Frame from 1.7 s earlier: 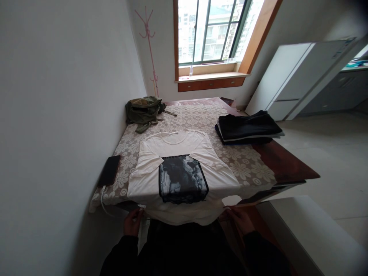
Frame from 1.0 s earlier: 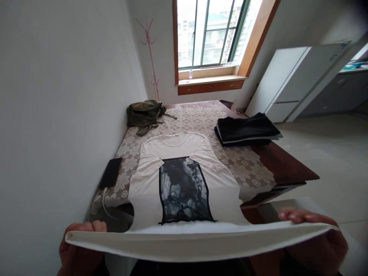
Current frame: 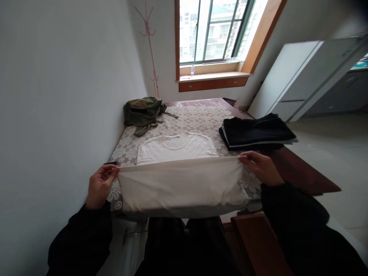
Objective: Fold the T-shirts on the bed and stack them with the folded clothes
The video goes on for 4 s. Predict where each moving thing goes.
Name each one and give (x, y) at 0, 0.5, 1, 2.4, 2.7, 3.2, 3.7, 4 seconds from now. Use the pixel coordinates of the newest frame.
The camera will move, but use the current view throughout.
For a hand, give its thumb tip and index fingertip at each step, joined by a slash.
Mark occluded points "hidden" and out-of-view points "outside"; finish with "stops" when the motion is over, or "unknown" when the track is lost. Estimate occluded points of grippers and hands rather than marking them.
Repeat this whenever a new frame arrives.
white printed T-shirt: (182, 176) (182, 177) (183, 173) (181, 168) stops
left hand: (119, 169)/(115, 168) (133, 146)/(131, 147) (136, 139)/(138, 139) (142, 154)/(141, 150) (134, 190)/(131, 187) (132, 207)/(129, 206) (125, 204)/(126, 206) (122, 202)/(123, 202)
right hand: (240, 159)/(241, 158) (224, 135)/(222, 136) (216, 128)/(215, 130) (211, 149)/(212, 149) (238, 177)/(241, 182) (242, 194)/(244, 196) (243, 197)/(243, 198) (252, 195)/(248, 192)

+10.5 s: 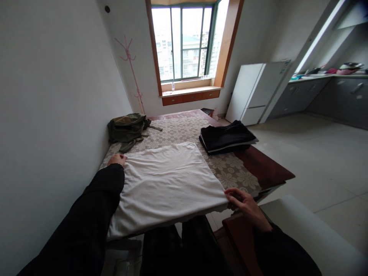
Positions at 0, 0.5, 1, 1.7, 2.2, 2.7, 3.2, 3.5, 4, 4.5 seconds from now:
left hand: (127, 158)/(123, 158) (125, 157)/(121, 155) (122, 167)/(120, 164) (146, 190)/(146, 177) (159, 175)/(160, 165) (142, 163)/(140, 157) (158, 161)/(159, 154) (141, 161)/(137, 155) (138, 169)/(136, 161) (163, 167)/(163, 159)
right hand: (226, 195)/(225, 195) (227, 197)/(224, 196) (227, 197)/(225, 196) (213, 190)/(211, 185) (162, 181)/(159, 169) (167, 162)/(170, 154) (160, 160)/(158, 153) (176, 154)/(177, 147) (179, 161)/(177, 154) (163, 163)/(161, 155)

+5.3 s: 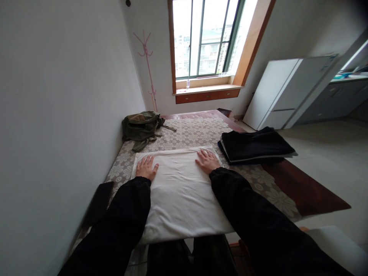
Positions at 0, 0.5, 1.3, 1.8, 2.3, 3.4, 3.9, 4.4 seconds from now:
left hand: (156, 165)/(152, 157) (152, 164)/(146, 157) (176, 163)/(174, 155) (176, 164)/(175, 156) (176, 165)/(175, 156) (160, 165)/(159, 157) (152, 166)/(148, 158) (147, 166)/(144, 159)
right hand: (195, 161)/(196, 153) (198, 157)/(201, 149) (177, 161)/(178, 153) (177, 164)/(177, 156) (177, 165)/(177, 156) (189, 162)/(190, 154) (198, 160)/(200, 152) (203, 160)/(203, 152)

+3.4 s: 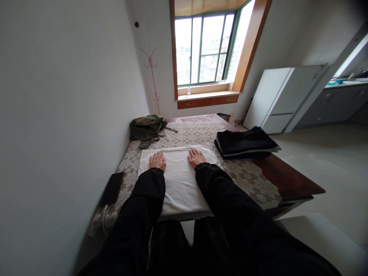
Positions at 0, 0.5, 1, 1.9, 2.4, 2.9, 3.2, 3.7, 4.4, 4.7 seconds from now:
left hand: (164, 159)/(162, 153) (156, 160)/(153, 154) (152, 160)/(149, 155) (179, 188)/(180, 175) (179, 189)/(178, 175) (161, 191)/(159, 179) (151, 194)/(150, 181) (172, 194)/(172, 182) (171, 188)/(168, 176) (160, 186)/(154, 176)
right hand: (189, 157)/(190, 150) (197, 156)/(199, 149) (201, 155)/(202, 149) (182, 190)/(179, 178) (188, 188)/(187, 176) (210, 186)/(209, 174) (217, 186)/(217, 174) (197, 188)/(193, 175) (193, 185)/(194, 173) (204, 181)/(206, 171)

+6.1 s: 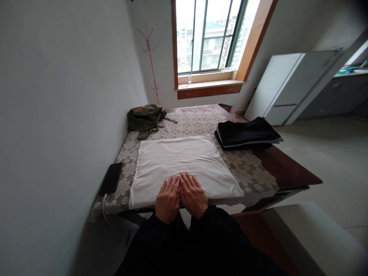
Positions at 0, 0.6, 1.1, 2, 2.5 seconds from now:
left hand: (178, 191)/(182, 178) (173, 195)/(179, 184) (164, 192)/(171, 193) (130, 196)/(136, 199) (128, 206)/(134, 216)
right hand: (181, 190)/(177, 176) (191, 193)/(182, 182) (198, 190)/(189, 189) (245, 190)/(241, 187) (243, 195)/(239, 203)

